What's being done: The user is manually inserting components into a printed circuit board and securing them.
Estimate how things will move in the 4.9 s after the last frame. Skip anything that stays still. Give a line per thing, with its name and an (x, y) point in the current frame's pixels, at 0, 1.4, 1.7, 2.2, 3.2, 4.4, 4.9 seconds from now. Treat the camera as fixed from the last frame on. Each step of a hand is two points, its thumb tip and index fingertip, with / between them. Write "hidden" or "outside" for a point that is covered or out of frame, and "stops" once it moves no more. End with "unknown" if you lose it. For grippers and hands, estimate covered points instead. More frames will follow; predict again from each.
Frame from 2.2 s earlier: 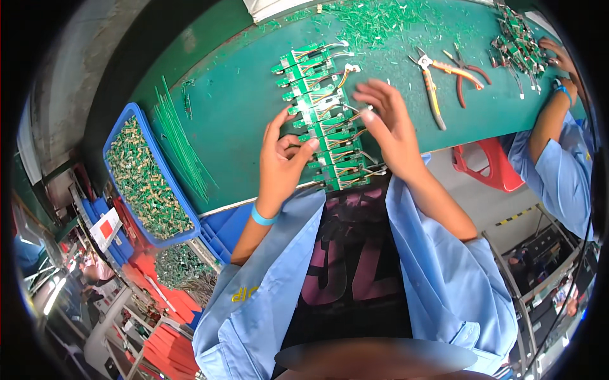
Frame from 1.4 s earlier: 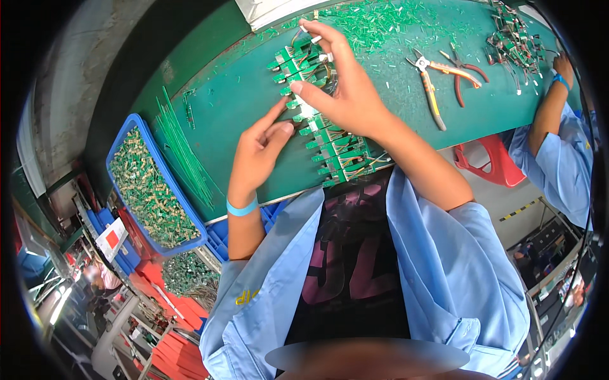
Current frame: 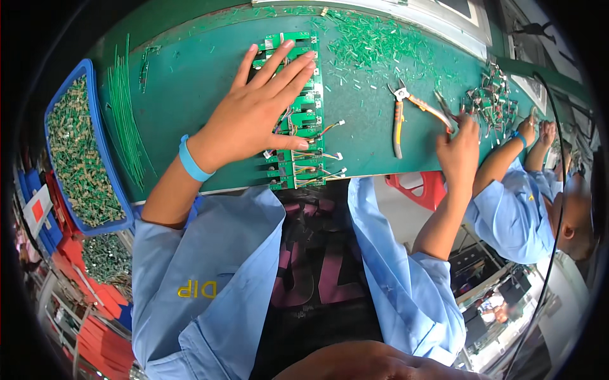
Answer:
red-handled needle-nose pliers: (449, 116) (337, 53) (337, 86) (345, 111) (344, 151) (335, 159) (350, 154)
left hand: (300, 138)/(314, 68) (306, 121)/(311, 74) (302, 115)/(313, 68) (301, 107)/(315, 64) (309, 161)/(316, 108) (313, 179)/(317, 118) (319, 176)/(325, 116)
right hand: (443, 131)/(460, 116) (357, 60)/(377, 73) (352, 92)/(363, 101) (362, 117)/(369, 126) (355, 150)/(363, 158) (348, 154)/(362, 159) (352, 147)/(363, 155)

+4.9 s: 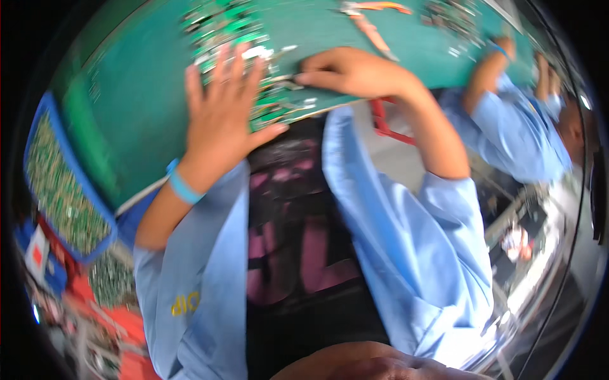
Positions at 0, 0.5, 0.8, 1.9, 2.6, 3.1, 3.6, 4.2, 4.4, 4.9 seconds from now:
red-handled needle-nose pliers: (297, 78) (326, 91) (318, 105) (360, 29) stops
long green circuit board edge strip: hidden hidden hidden (269, 48) (270, 49) (276, 50) (309, 40) outside outside hidden
right hand: (306, 80)/(324, 87) (331, 89)/(348, 96) (321, 106)/(336, 111) (298, 50)/(297, 43) (275, 71)/(290, 84) (285, 74)/(300, 81) (309, 52)/(315, 58) outside outside outside

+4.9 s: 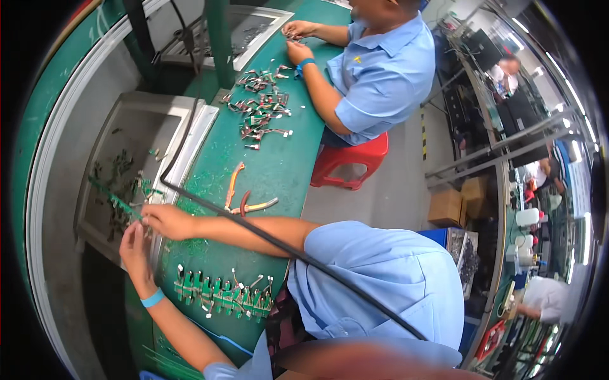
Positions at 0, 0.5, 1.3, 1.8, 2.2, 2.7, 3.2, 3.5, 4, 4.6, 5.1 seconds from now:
long green circuit board edge strip: (122, 204) (117, 212) (121, 217) (118, 229) (123, 248) (125, 247) (124, 238) (117, 269) (179, 367) hidden hidden
left hand: (133, 227)/(134, 220) (135, 228)/(132, 219) (116, 225)/(113, 216) (109, 236)/(114, 224) (104, 256)/(107, 244) (97, 256)/(100, 243) (109, 242)/(115, 228) (107, 270)/(108, 258) (208, 368)/(189, 374) (282, 299)/(244, 285) (278, 298)/(234, 295)
right hand: (150, 218)/(148, 219) (151, 226)/(150, 227) (144, 237)/(146, 239) (149, 247)/(148, 252) (150, 249)/(154, 256) (150, 250)/(157, 259) (151, 246)/(156, 254) (155, 266)/(149, 260) (245, 182)/(238, 175) (266, 180)/(251, 159) (266, 212)/(248, 197)

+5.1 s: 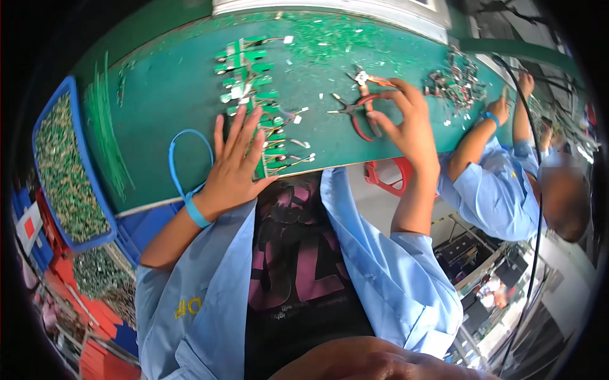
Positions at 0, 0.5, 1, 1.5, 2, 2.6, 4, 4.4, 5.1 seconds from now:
green circuit board panel with wires: (249, 104) (250, 106) (267, 106) (267, 108) (269, 108) (264, 105) hidden hidden (266, 105)
orange-handled cutting pliers: (371, 93) (375, 85) (386, 82) (313, 61) (320, 60) (305, 89) (311, 119) (368, 113) (332, 143)
left hand: (272, 170)/(269, 124) (270, 181)/(232, 107) (247, 48)/(266, 33) (246, 47)/(265, 35) (247, 47)/(267, 31) (277, 130)/(256, 79) unknown
right hand: (370, 117)/(381, 93) (364, 118)/(377, 96) (385, 110)/(393, 81) (344, 76)/(321, 37) (347, 88)/(342, 52) (332, 103)/(313, 64) (340, 138)/(329, 104) (378, 147)/(380, 108) (359, 171)/(355, 133)

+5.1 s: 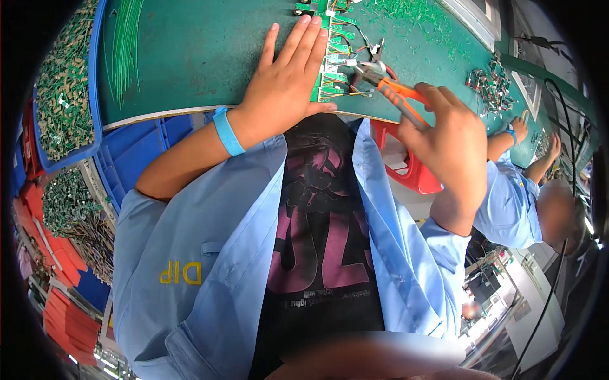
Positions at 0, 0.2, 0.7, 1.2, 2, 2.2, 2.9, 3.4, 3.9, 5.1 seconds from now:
green circuit board panel with wires: (325, 40) (327, 41) (327, 44) (325, 46) (330, 58) (327, 60) (327, 61) (326, 58) (324, 54) (326, 51)
orange-handled cutting pliers: (393, 92) (406, 104) (370, 113) (372, 123) (354, 128) (358, 129) (351, 126) (354, 99) (356, 100) (367, 76)
right hand: (412, 127)/(420, 89) (426, 133)/(434, 94) (392, 140)/(395, 99) (391, 149)/(399, 119) (355, 158)/(344, 134) (356, 157)/(349, 132) (345, 149)/(346, 129) (352, 124)/(347, 107) (352, 129)/(349, 106) (366, 114)/(358, 82)

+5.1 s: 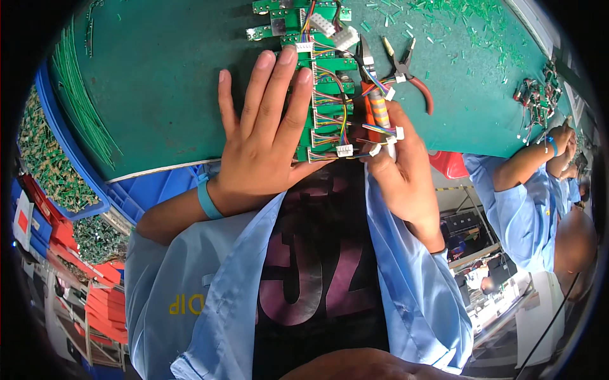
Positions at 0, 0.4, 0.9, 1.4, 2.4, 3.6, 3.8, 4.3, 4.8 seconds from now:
green circuit board panel with wires: (314, 66) (316, 67) (321, 65) (319, 59) (299, 50) (274, 45) (271, 68) (539, 94) (569, 114)
orange-handled cutting pliers: (375, 97) (378, 103) (380, 100) (376, 102) (447, 82) (464, 101) stops
left hand: (330, 148)/(307, 70) (329, 149)/(312, 73) (328, 151)/(314, 72) (329, 149)/(309, 73) (326, 158)/(303, 77) (228, 114)/(251, 89) (243, 97)/(263, 58) (537, 70)/(532, 76) (564, 91)/(556, 79)
right hand: (370, 158)/(363, 105) (377, 160)/(368, 105) (366, 142)/(370, 101) (364, 147)/(364, 104) (421, 110)/(451, 83) (292, 9)/outside (262, 29)/(264, 25) (571, 93)/(533, 55) (573, 116)/(577, 116)

